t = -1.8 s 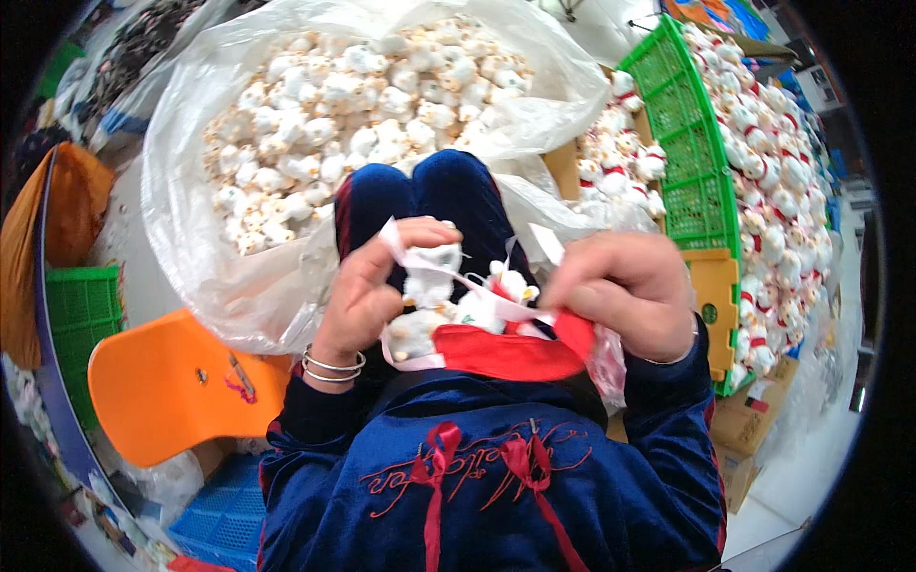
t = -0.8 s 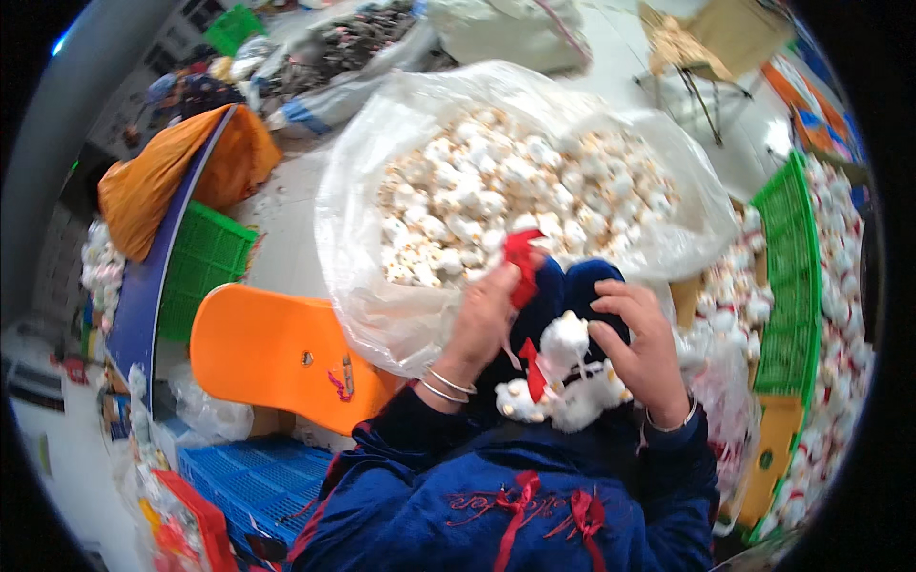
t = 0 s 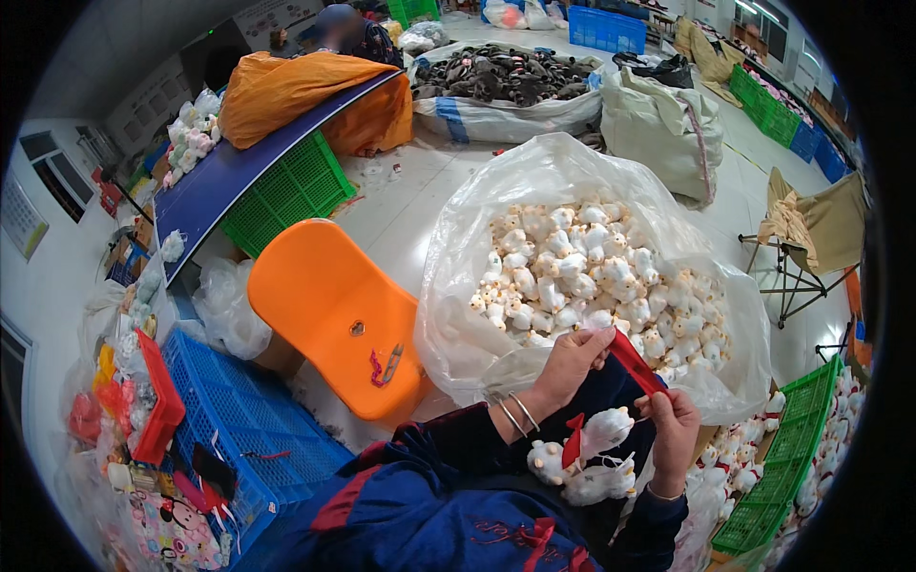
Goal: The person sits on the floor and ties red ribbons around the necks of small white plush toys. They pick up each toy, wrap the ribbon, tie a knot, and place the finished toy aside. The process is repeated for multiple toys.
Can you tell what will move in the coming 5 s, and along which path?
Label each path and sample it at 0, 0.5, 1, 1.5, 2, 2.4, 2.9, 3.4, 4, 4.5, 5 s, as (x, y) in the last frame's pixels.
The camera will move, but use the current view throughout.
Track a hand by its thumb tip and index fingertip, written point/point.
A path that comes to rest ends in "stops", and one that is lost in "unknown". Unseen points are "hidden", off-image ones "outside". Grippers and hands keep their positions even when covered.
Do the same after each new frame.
white plush sheep: (605, 430) (605, 430) (605, 430) (602, 431) (638, 377) (636, 391) (614, 421) (613, 446) (643, 455) (744, 452) (630, 428)
red scarf with pink ribbon ties: (637, 363) (648, 384) (644, 388) (620, 343) (597, 338) (597, 355) (595, 355) (593, 355) (626, 404) (608, 403) (640, 392)
red scarf with pink ribbon ties: (572, 443) (572, 443) (572, 443) (572, 443) (637, 357) (630, 360) (614, 392) (603, 411) (634, 421) (559, 462) (559, 462)
left hand: (612, 341)/(613, 358) (636, 400)/(646, 379) (641, 383)/(640, 388) (611, 337)/(611, 345) (586, 327)/(591, 332) (611, 360)/(610, 357) (600, 402)/(611, 401) (582, 342)/(585, 349) (602, 428)/(615, 415) (580, 438)/(594, 418) (613, 406)/(621, 400)
right hand: (657, 393)/(649, 399) (666, 372)/(656, 386) (677, 380)/(671, 378) (613, 455)/(597, 432) (623, 403)/(637, 371) (635, 409)/(634, 374) (606, 449)/(616, 402) (600, 475)/(614, 439) (622, 484)/(651, 437) (752, 481)/(770, 429) (625, 451)/(625, 402)

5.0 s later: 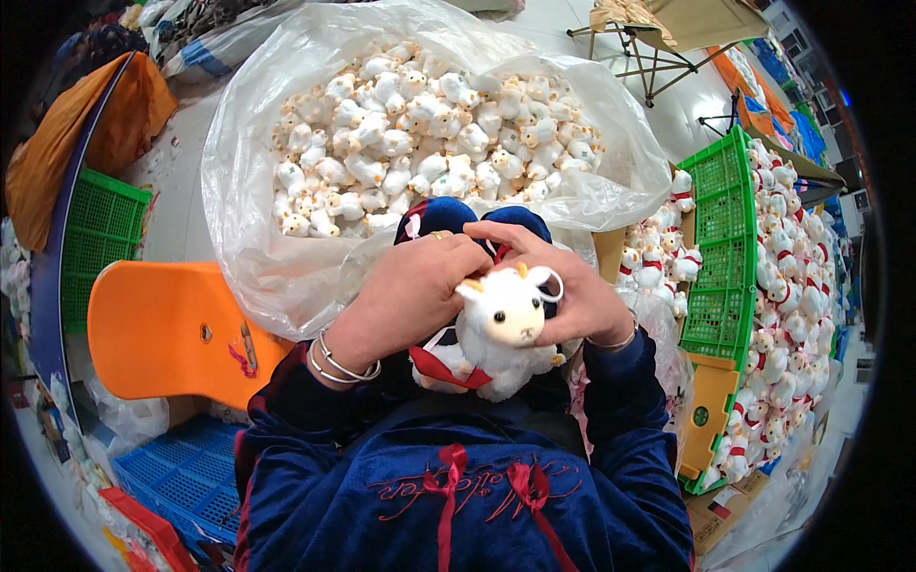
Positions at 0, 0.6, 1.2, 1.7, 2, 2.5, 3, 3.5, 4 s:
white plush sheep: (505, 315) (482, 269) (476, 253) (474, 253) (478, 255) (490, 259) (486, 259) (480, 259) (479, 257)
red scarf with pink ribbon ties: (499, 255) (506, 248) (511, 243) (504, 246) (507, 254) (517, 257) (516, 259) (448, 263) (457, 261)
left hand: (473, 285)/(481, 272) (479, 290)/(478, 254) (477, 259)/(473, 237) (476, 261)/(469, 242) (476, 264)/(455, 271) (465, 273)/(465, 269) (467, 271)/(461, 273) (473, 266)/(456, 262) (470, 265)/(451, 268)
right hand: (515, 342)/(482, 281) (492, 284)/(496, 236) (516, 249)/(521, 247) (499, 254)/(500, 246) (481, 276)/(486, 243) (496, 287)/(491, 242) (484, 282)/(493, 255) (484, 278)/(500, 257) (493, 269)/(512, 255)

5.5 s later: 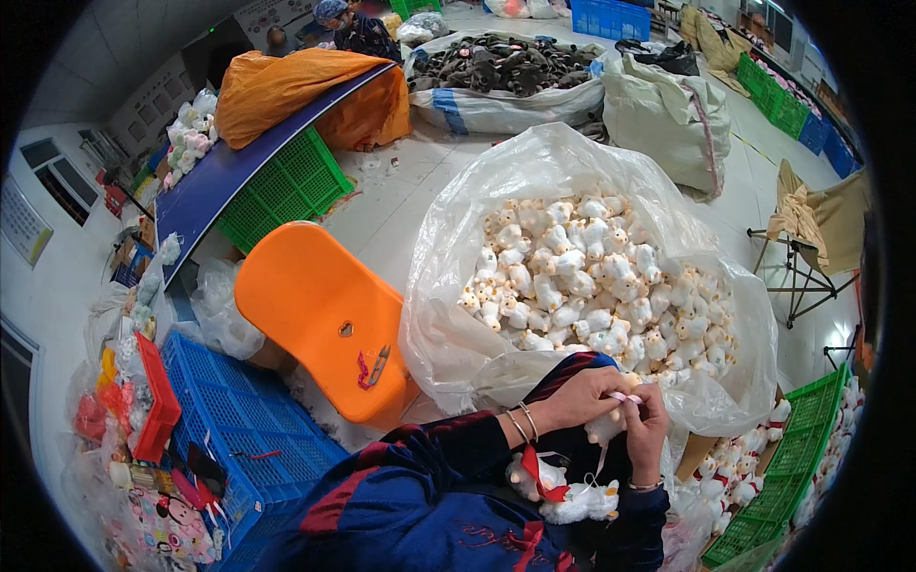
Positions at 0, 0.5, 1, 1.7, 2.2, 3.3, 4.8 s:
left hand: (620, 402)/(630, 394) (623, 402)/(624, 398) (622, 403)/(620, 397) (620, 394)/(615, 392) (613, 370)/(610, 356) (615, 403)/(621, 391) (625, 395)/(624, 395)
right hand: (625, 401)/(630, 401) (638, 394)/(632, 400) (619, 386)/(624, 391) (617, 400)/(620, 390) (622, 391)/(620, 392) (638, 389)/(633, 388) (645, 369)/(640, 368)

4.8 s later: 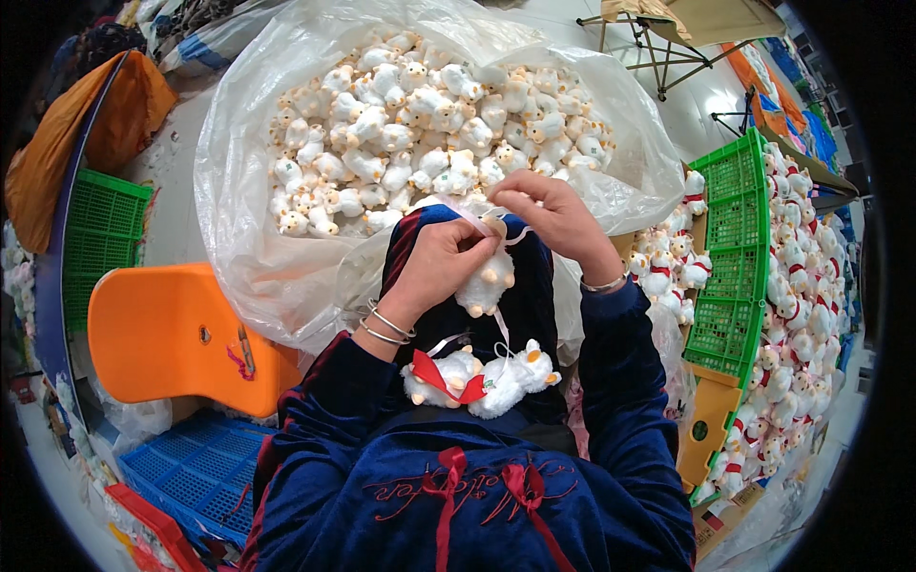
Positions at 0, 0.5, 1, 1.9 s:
red scarf with pink ribbon ties: (487, 229) (501, 240) (494, 244) (492, 253)
right hand: (499, 203)/(495, 203) (514, 237)/(518, 236) (507, 273)/(509, 265) (497, 253)/(496, 245)

